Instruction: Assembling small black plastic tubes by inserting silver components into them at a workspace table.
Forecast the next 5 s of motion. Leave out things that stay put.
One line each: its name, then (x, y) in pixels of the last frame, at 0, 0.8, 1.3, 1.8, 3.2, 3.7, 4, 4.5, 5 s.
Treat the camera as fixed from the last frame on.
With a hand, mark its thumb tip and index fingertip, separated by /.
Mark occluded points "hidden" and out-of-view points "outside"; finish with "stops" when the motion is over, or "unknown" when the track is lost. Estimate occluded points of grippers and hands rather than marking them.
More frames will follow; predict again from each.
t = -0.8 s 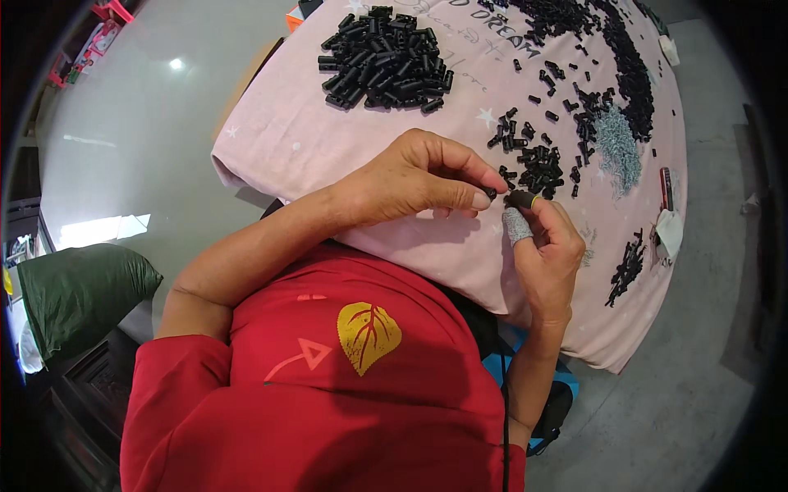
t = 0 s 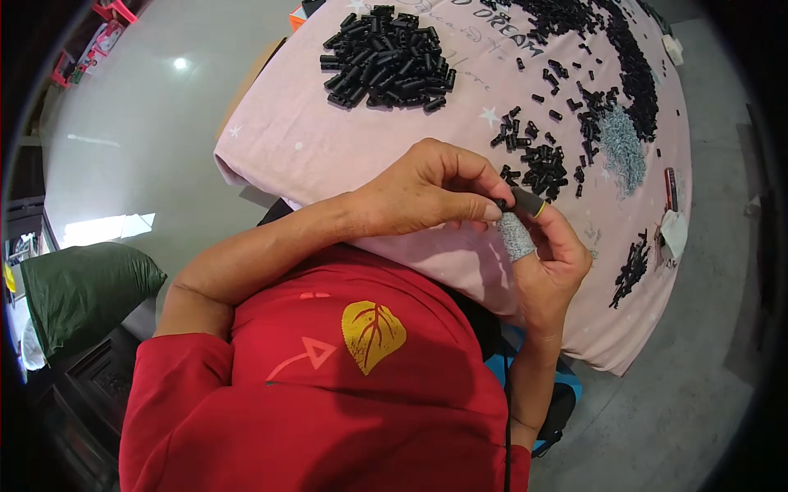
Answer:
small black plastic tube: (501, 204) (503, 213) (504, 212) (504, 212) (520, 210) (518, 216) (514, 221) (518, 213) (515, 222)
left hand: (494, 216)/(509, 206) (490, 218)/(505, 206) (490, 215)/(505, 205) (493, 213)/(500, 208) (508, 208)/(514, 205) (508, 212)/(509, 220) (508, 215)/(508, 224) (508, 204)/(512, 214) (504, 216)/(509, 223)
right hand: (507, 223)/(515, 197) (520, 229)/(522, 205) (528, 230)/(529, 209) (531, 231)/(528, 206) (513, 225)/(531, 189) (512, 232)/(523, 198) (513, 234)/(514, 202) (499, 222)/(523, 185) (498, 227)/(524, 192)

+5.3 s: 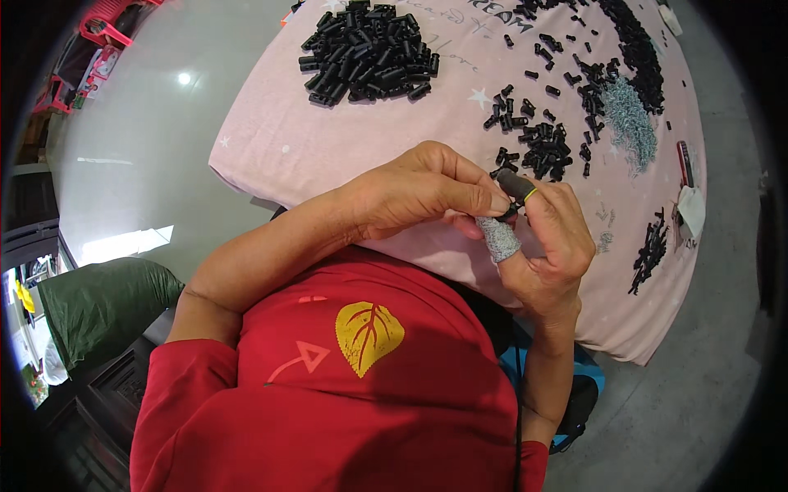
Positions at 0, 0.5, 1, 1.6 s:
left hand: (499, 204)/(509, 208) (503, 194)/(512, 210) (508, 196)/(508, 222) (403, 84)/(404, 69)
right hand: (495, 217)/(513, 176) (496, 210)/(518, 183) (494, 212)/(519, 205) (571, 218)/(583, 198)

